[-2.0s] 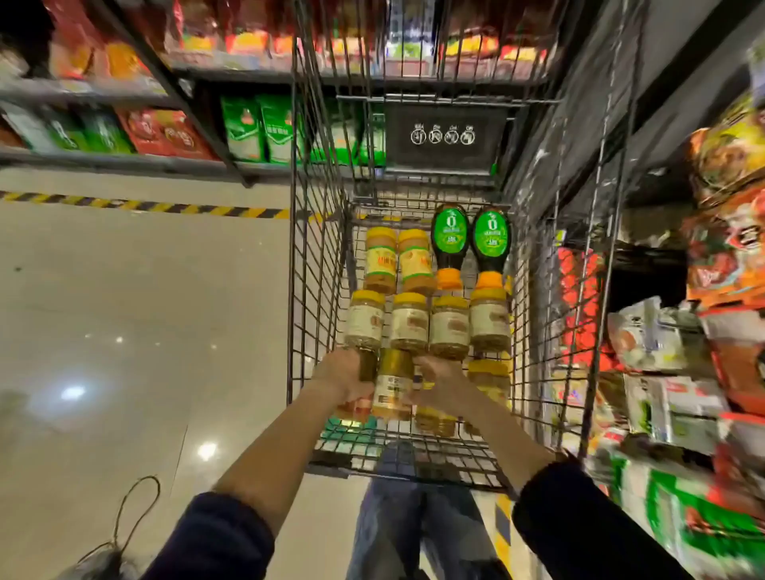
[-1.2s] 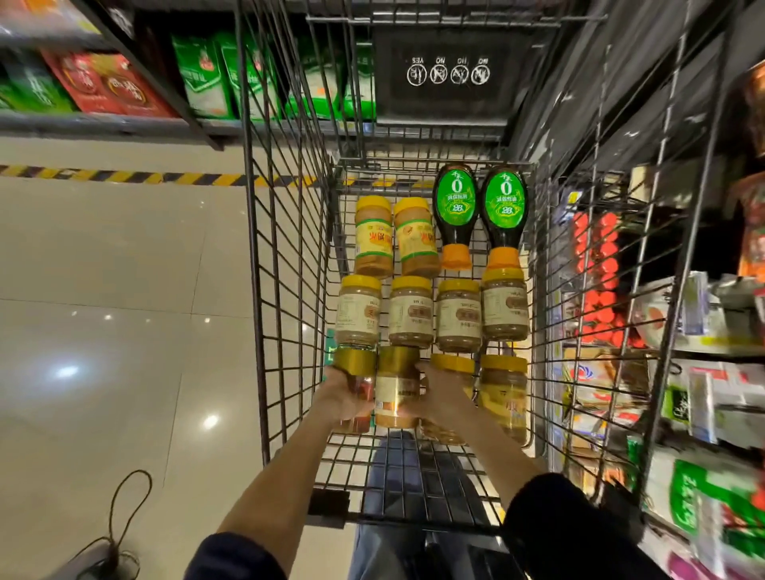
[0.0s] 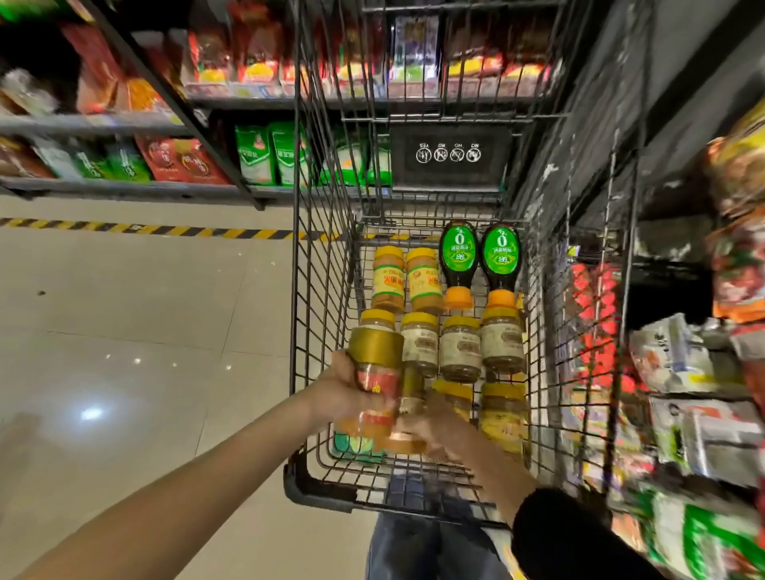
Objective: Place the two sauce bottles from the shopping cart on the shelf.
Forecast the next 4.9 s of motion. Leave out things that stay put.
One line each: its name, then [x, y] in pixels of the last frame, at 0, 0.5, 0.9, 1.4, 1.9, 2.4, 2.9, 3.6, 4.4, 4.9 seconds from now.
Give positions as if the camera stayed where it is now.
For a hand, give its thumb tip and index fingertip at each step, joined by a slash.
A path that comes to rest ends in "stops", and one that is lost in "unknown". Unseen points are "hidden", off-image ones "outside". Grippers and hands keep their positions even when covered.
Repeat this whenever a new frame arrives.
gold-lidded jar with red label: [372, 381] [455, 332] hidden hidden hidden hidden hidden hidden hidden hidden
gold-lidded jar with white label: [408, 413] [612, 387] hidden hidden hidden hidden hidden hidden hidden hidden
left hand: [404, 411]/[368, 357] [513, 406]/[461, 290] unknown
right hand: [393, 435]/[403, 408] [587, 461]/[610, 337] unknown

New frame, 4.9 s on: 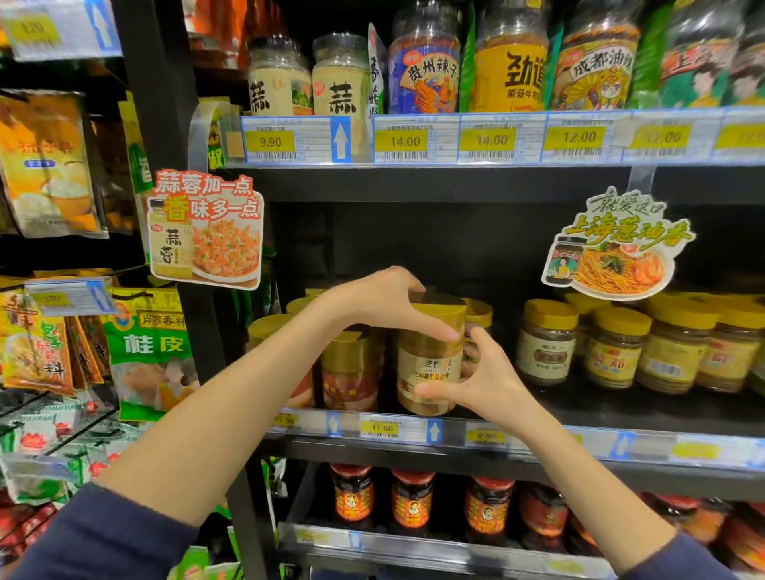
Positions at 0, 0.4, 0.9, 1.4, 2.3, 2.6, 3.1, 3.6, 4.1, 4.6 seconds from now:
gold-lidded jar with white label: [430, 356] [426, 347] [410, 369] [411, 371] [360, 397] hidden hidden hidden hidden hidden
left hand: [459, 330]/[426, 289] [452, 316]/[422, 282] [435, 353]/[404, 308] [430, 355]/[400, 293] outside outside unknown
right hand: [413, 387]/[442, 319] [425, 382]/[447, 318] [458, 449]/[457, 386] [480, 496]/[475, 428] outside/[354, 511] outside outside outside outside outside

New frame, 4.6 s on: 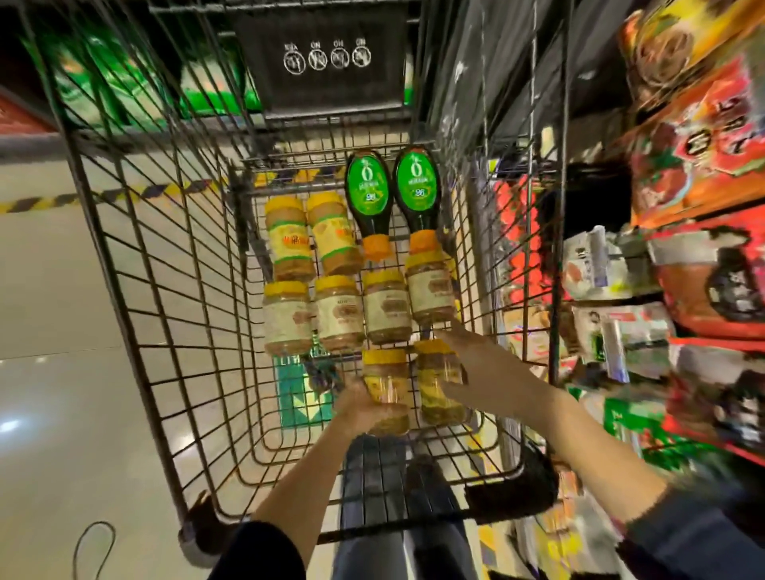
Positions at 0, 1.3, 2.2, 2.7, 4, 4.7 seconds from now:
yellow-lidded jar with yellow label: [386, 390] [322, 396] hidden hidden hidden hidden
yellow-lidded jar with yellow label: [439, 381] [423, 378] hidden hidden hidden hidden
left hand: [414, 412]/[391, 385] [350, 426]/[338, 383] unknown
right hand: [437, 380]/[430, 322] [401, 404]/[428, 387] unknown

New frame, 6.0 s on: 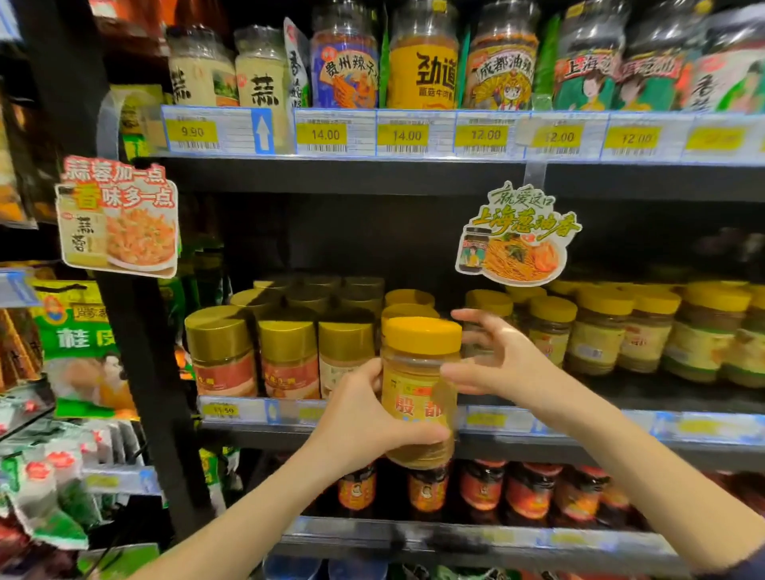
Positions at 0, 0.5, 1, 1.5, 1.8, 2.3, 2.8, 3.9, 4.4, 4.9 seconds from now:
yellow-lidded jar with yellow label: [420, 392] [494, 376] [487, 342] [472, 356] [470, 353] [464, 360] stops
left hand: [450, 434]/[422, 368] [528, 430]/[495, 354] [444, 482]/[438, 377] [440, 487]/[437, 384] [438, 480]/[433, 381] [372, 505]/[392, 420] outside unknown
right hand: [443, 374]/[442, 312] [490, 371]/[493, 296] [486, 345]/[487, 291] [467, 369]/[470, 308] [467, 368]/[469, 304] [481, 448]/[475, 370] outside outside unknown

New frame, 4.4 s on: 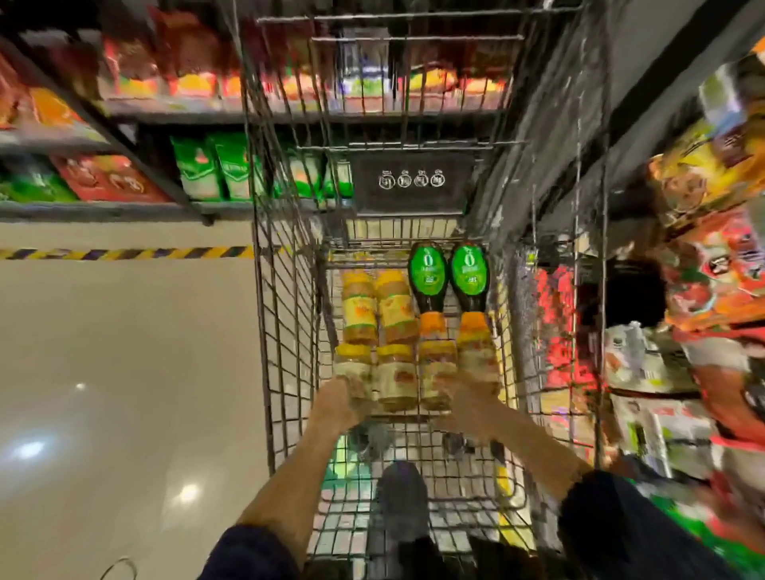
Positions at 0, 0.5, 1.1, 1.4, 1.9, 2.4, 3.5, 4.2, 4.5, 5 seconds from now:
sesame paste jar with cream label: [351, 373] [353, 375] [354, 355] [357, 352] [352, 348] [444, 312] hidden hidden hidden hidden
sesame paste jar with cream label: [396, 377] [396, 377] [398, 370] [394, 364] [393, 365] [540, 348] hidden hidden hidden hidden
left hand: [368, 403]/[351, 393] [366, 377]/[357, 378] [383, 363]/[373, 358] [384, 357]/[369, 358] [376, 356]/[363, 349] [483, 359]/[459, 318] unknown

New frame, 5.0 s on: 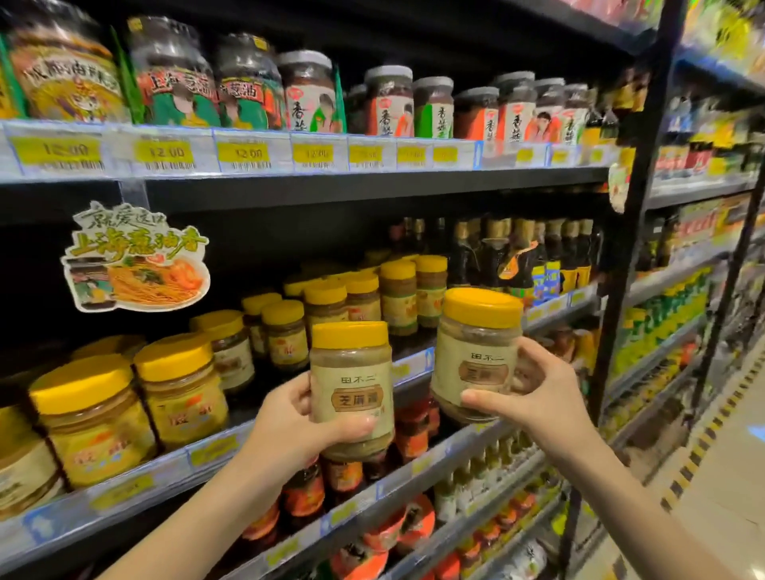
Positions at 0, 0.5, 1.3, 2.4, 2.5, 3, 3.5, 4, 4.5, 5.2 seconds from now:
sesame paste jar with cream label: [351, 389] [262, 428] [136, 423] [294, 358] [309, 358] [314, 327] [326, 316] [318, 343] [318, 348] [326, 358]
sesame paste jar with cream label: [476, 354] [364, 329] [258, 361] [263, 367] stops
left hand: [377, 430]/[362, 381] [298, 473]/[264, 423] [176, 460]/[153, 412] [327, 398]/[297, 356] [344, 401]/[310, 359] [346, 386]/[310, 325] [273, 454]/[255, 375] [259, 466]/[238, 442] [260, 488]/[251, 398] outside
right hand: [462, 407]/[476, 342] [353, 377]/[369, 325] [258, 396]/[271, 344] [299, 357]/[279, 308] [310, 355]/[289, 314] [323, 335]/[292, 279] [332, 323]/[325, 275] [327, 356]/[318, 307] [330, 359]/[319, 324] [350, 566]/[302, 500]

